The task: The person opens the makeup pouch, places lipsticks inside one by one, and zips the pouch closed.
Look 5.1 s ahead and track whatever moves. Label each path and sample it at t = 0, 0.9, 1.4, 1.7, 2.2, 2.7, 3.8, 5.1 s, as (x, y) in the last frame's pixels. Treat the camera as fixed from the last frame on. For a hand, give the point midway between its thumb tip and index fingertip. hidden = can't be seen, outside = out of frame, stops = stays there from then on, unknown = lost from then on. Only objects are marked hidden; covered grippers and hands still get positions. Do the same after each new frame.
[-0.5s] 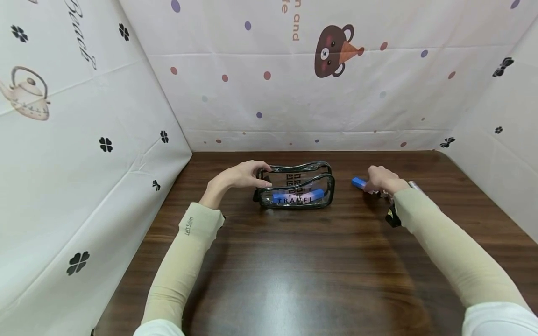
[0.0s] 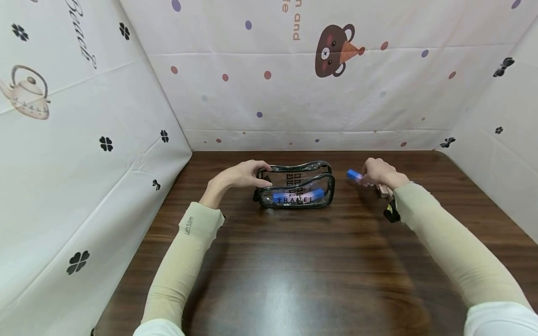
blue and pink gradient lipstick: (360, 179) (353, 165) (348, 160) (343, 157) (331, 154) (314, 156) (284, 195) (284, 195)
right hand: (365, 182) (360, 168) (354, 163) (349, 160) (336, 156) (317, 159) (286, 171) (373, 175)

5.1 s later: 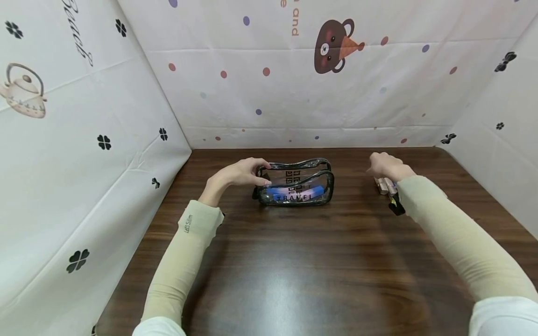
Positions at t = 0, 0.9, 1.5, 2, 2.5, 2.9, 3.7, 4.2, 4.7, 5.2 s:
silver-capped lipstick: (381, 186) (374, 183) (367, 181) (355, 175) (349, 169) (346, 165) (337, 156) (327, 156) (316, 160) (313, 166)
right hand: (373, 172) (379, 183) (374, 184) (365, 181) (358, 174) (353, 170) (345, 160) (335, 160) (323, 164) (320, 168)

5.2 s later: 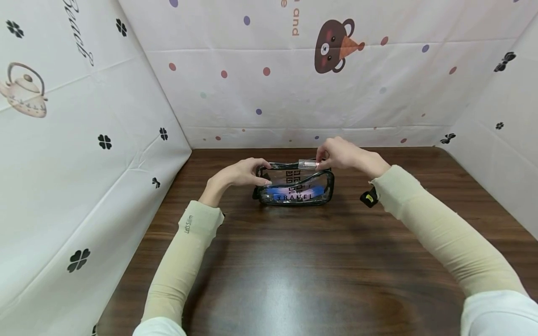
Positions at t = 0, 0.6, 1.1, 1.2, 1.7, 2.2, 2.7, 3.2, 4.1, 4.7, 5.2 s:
silver-capped lipstick: (314, 165) (307, 186) stops
silver-capped lipstick: hidden hidden hidden hidden (391, 189) (391, 189) (388, 187) (386, 185) (382, 183) (378, 180) (374, 176)
right hand: (320, 167) (321, 164) (341, 159) (346, 161) (371, 173) (390, 179) (394, 186) (391, 188) (388, 184) (383, 180) (379, 179)

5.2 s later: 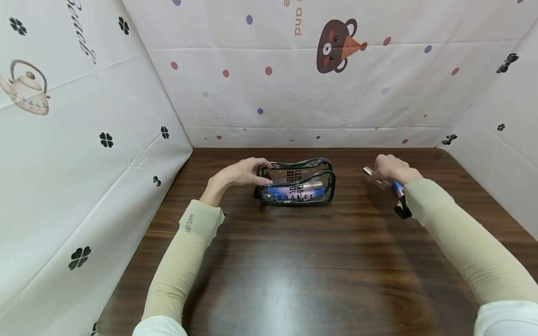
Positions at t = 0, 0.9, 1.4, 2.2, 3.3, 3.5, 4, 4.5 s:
silver-capped lipstick: (375, 176) (367, 172) (361, 169) (354, 169) (345, 162) (341, 161) (333, 160) (324, 162)
right hand: (381, 180) (371, 175) (364, 173) (357, 171) (347, 164) (344, 164) (335, 163) (325, 166)

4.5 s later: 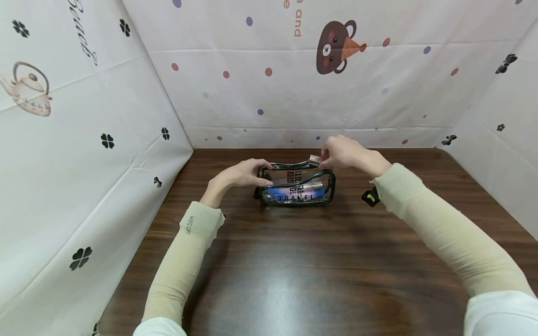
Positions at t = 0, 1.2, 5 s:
silver-capped lipstick: (324, 162) (314, 191) (314, 191)

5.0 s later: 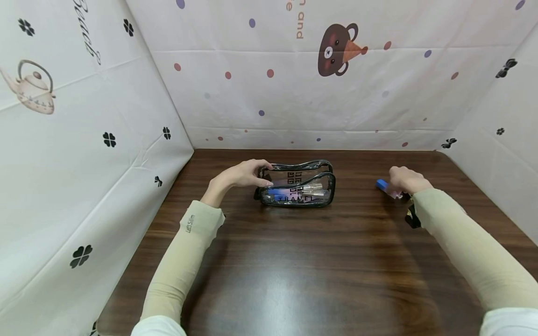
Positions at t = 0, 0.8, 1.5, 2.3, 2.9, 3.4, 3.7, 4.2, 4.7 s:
blue and pink gradient lipstick: hidden (376, 178) (366, 172) (358, 166) (352, 164) (344, 161) (339, 159) (327, 157) (321, 162)

